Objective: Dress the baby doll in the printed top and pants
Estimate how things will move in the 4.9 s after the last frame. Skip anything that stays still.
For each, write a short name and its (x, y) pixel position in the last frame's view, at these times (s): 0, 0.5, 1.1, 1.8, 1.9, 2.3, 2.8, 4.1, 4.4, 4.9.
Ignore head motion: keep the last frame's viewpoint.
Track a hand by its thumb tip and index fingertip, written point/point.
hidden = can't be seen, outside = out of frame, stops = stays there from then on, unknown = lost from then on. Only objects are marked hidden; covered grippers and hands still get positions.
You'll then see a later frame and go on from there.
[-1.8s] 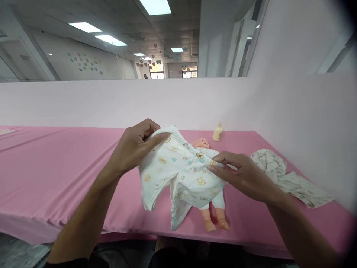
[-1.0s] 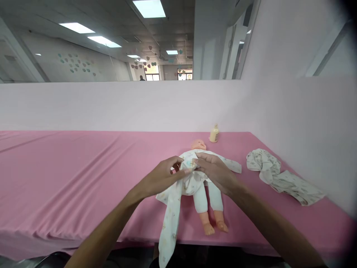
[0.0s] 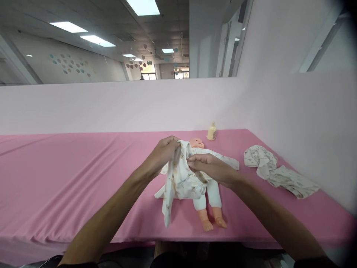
white printed baby pants: (182, 177) (182, 191) (185, 201) (186, 208) (185, 207) (180, 209) (178, 208) (181, 193) (181, 194) (179, 186)
left hand: (179, 144)/(180, 147) (173, 161)/(173, 164) (172, 213)/(177, 201) (179, 207)/(178, 202) (175, 208)/(178, 197) (159, 209)/(167, 203) (169, 205)/(171, 195) (179, 186)/(181, 178) (164, 188)/(168, 187) (166, 178)/(168, 178)
right hand: (189, 163)/(191, 170) (188, 174)/(186, 179) (198, 197)/(193, 192) (192, 193)/(191, 190) (192, 195)/(189, 190) (182, 206)/(181, 195) (183, 191)/(178, 187) (187, 188)/(177, 176) (184, 188)/(184, 187) (189, 177)/(184, 177)

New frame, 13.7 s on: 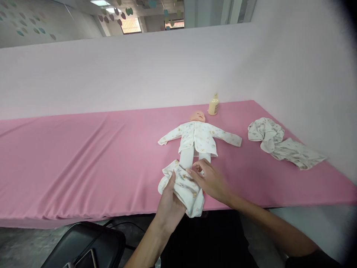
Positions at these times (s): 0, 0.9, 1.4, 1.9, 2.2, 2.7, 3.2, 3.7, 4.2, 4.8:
white printed baby pants: (183, 188) (178, 183) (177, 182) (178, 179) (176, 179) (179, 182) (184, 174) (185, 178) stops
left hand: (178, 173)/(187, 167) (179, 173)/(189, 168) (182, 176)/(190, 170) (182, 178)/(187, 171) (183, 178)/(188, 168) (184, 188)/(190, 179) (176, 175)/(172, 165) (170, 170)/(169, 167) (173, 192)/(176, 185) (174, 193)/(173, 185)
right hand: (189, 172)/(193, 172) (180, 195)/(181, 187) (182, 193)/(183, 190) (183, 194)/(179, 188) (189, 190)/(181, 182) (187, 187)/(189, 161) (191, 177)/(188, 158) (196, 178)/(192, 162) (189, 212)/(190, 203) (201, 193)/(197, 194)

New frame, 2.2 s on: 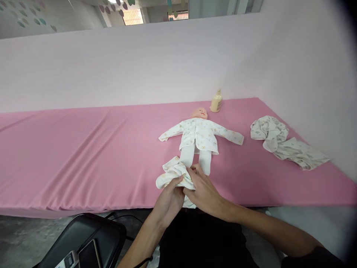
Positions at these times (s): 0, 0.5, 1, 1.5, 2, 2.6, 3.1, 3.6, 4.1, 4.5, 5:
white printed baby pants: (176, 176) (179, 178) (184, 171) (185, 175) (185, 175) (184, 175) (180, 179) (179, 177) (182, 187) (184, 191) (182, 194)
left hand: (183, 175)/(188, 165) (184, 185)/(190, 176) (176, 171)/(172, 161) (170, 167)/(169, 163) (173, 188)/(176, 181) (173, 189)/(173, 181) (162, 187)/(166, 185) (162, 181)/(161, 174) (173, 166)/(176, 164) (171, 168)/(172, 165) (172, 165)/(177, 161)
right hand: (188, 187)/(181, 178) (187, 184)/(189, 158) (192, 174)/(188, 155) (196, 175)/(193, 159) (189, 208)/(190, 199) (201, 190)/(196, 191) (195, 206)/(195, 194) (184, 194)/(180, 192) (196, 197)/(194, 195) (204, 203)/(203, 195) (183, 223)/(180, 221)

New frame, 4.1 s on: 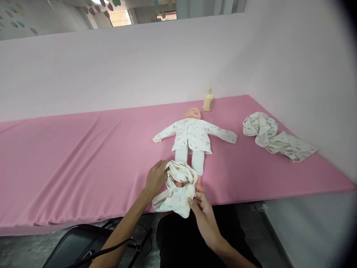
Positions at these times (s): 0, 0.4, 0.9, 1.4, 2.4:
white printed baby pants: (178, 189) (181, 193) (178, 197) (184, 206) (183, 189)
left hand: (168, 169)/(171, 166) (166, 170)/(167, 168) (166, 168)/(171, 163) (167, 173)/(170, 163) (188, 173)/(186, 168)
right hand: (192, 199)/(191, 196) (200, 204)/(199, 196) (180, 226)/(177, 224) (202, 206)/(200, 208) (199, 201)/(199, 208)

